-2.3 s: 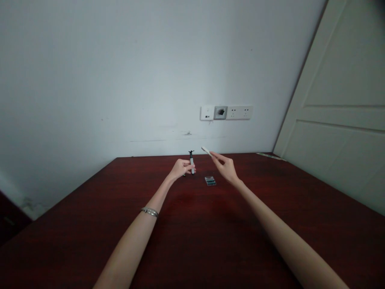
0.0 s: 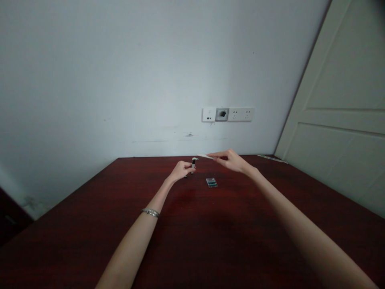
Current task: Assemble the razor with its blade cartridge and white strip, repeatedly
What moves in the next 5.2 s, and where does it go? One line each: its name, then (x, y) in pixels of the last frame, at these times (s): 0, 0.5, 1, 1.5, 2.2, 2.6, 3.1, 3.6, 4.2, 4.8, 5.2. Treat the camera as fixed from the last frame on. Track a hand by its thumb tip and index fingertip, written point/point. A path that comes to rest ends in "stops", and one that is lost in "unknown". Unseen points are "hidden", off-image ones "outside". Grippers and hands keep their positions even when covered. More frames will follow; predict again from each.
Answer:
white toothbrush with dark bristles: (214, 158) (216, 159) (213, 159) (213, 158) (205, 167) (206, 165) (205, 163) (204, 164) (201, 168) (197, 166) (201, 166)
right hand: (213, 160)/(207, 157) (215, 161)/(209, 157) (214, 161)/(209, 156) (213, 160)/(208, 155) (206, 169)/(202, 159) (207, 166)/(204, 157) (205, 165)/(203, 157) (205, 167)/(203, 158) (201, 171)/(199, 162) (197, 170)/(196, 160) (202, 169)/(200, 159)

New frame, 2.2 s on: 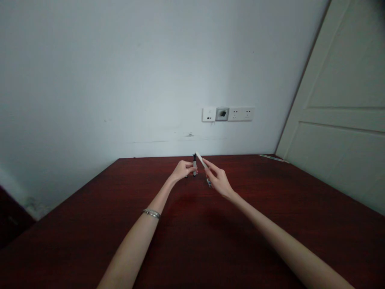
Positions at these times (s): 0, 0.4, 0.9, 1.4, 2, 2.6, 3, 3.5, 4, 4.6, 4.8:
white toothbrush with dark bristles: (205, 167) (207, 165) (206, 163) (205, 165) (201, 168) (198, 166) (202, 166) (214, 163) (213, 167) (214, 166) (210, 169)
right hand: (206, 169)/(202, 159) (207, 166)/(204, 157) (206, 165)/(203, 157) (206, 167)/(204, 158) (201, 172)/(199, 162) (198, 170)/(197, 160) (203, 170)/(201, 159) (211, 162)/(208, 162) (209, 167)/(212, 172) (208, 165)/(211, 170) (205, 167)/(208, 172)

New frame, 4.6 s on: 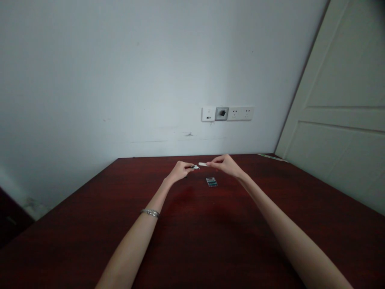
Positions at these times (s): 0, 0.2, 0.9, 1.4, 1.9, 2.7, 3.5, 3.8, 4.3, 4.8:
silver and black razor handle: (194, 167) (193, 167) (190, 166) (190, 167) (192, 171) (195, 174) (195, 175) (195, 171) (192, 168) (194, 168)
right hand: (208, 164)/(210, 170) (204, 167)/(208, 171) (210, 161)/(213, 167) (210, 160)/(213, 167) (210, 157)/(214, 165) (207, 159)/(209, 165) (206, 160)/(208, 166) (211, 158)/(210, 162) (205, 160)/(203, 161) (208, 158)/(206, 155)

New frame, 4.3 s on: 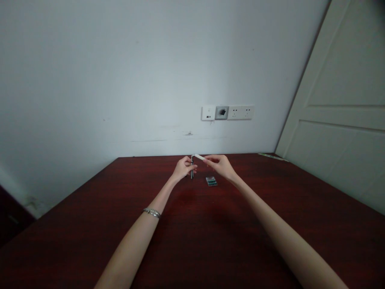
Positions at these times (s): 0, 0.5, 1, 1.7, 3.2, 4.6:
white toothbrush with dark bristles: (209, 162) (211, 160) (210, 161) (217, 164) (219, 163) (205, 166)
right hand: (205, 160)/(203, 160) (208, 157)/(206, 154) (207, 158)/(203, 155) (209, 165)/(203, 162) (211, 160)/(207, 157) (200, 162)/(196, 155)

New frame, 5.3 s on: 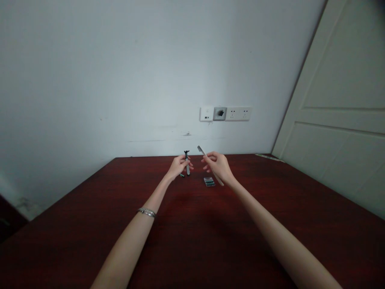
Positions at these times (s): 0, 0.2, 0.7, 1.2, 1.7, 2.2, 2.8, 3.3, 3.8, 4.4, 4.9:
white toothbrush with dark bristles: (211, 165) (210, 164) (209, 165) (205, 177) (202, 195) stops
right hand: (203, 157)/(205, 158) (204, 156)/(204, 159) (203, 161)/(201, 160) (201, 170)/(201, 173) (198, 188)/(199, 188) (197, 187)/(199, 189) (211, 179)/(208, 180) stops

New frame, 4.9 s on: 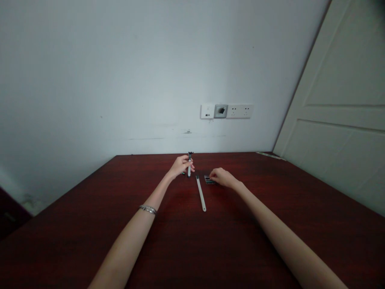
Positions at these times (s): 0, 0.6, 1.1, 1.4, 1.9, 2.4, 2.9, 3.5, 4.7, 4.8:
dark razor blade cartridge: (209, 178) (207, 171) (201, 163) (200, 163) (198, 164) (198, 164) (198, 162) (198, 161) (199, 151) (198, 150)
left hand: (194, 162)/(193, 162) (195, 164)/(193, 163) (195, 162)/(194, 159) (196, 162)/(195, 159) (196, 162)/(195, 159) (195, 161)/(194, 158) (195, 161)/(193, 158) (195, 161)/(193, 158) (202, 165)/(198, 164) (202, 164)/(199, 163)
right hand: (211, 178)/(210, 179) (210, 172)/(208, 173) (204, 162)/(201, 163) (202, 162)/(199, 164) (200, 163)/(198, 164) (199, 167)/(197, 163) (202, 164)/(199, 162) (202, 163)/(199, 160) (203, 153)/(203, 152) (202, 153)/(201, 151)

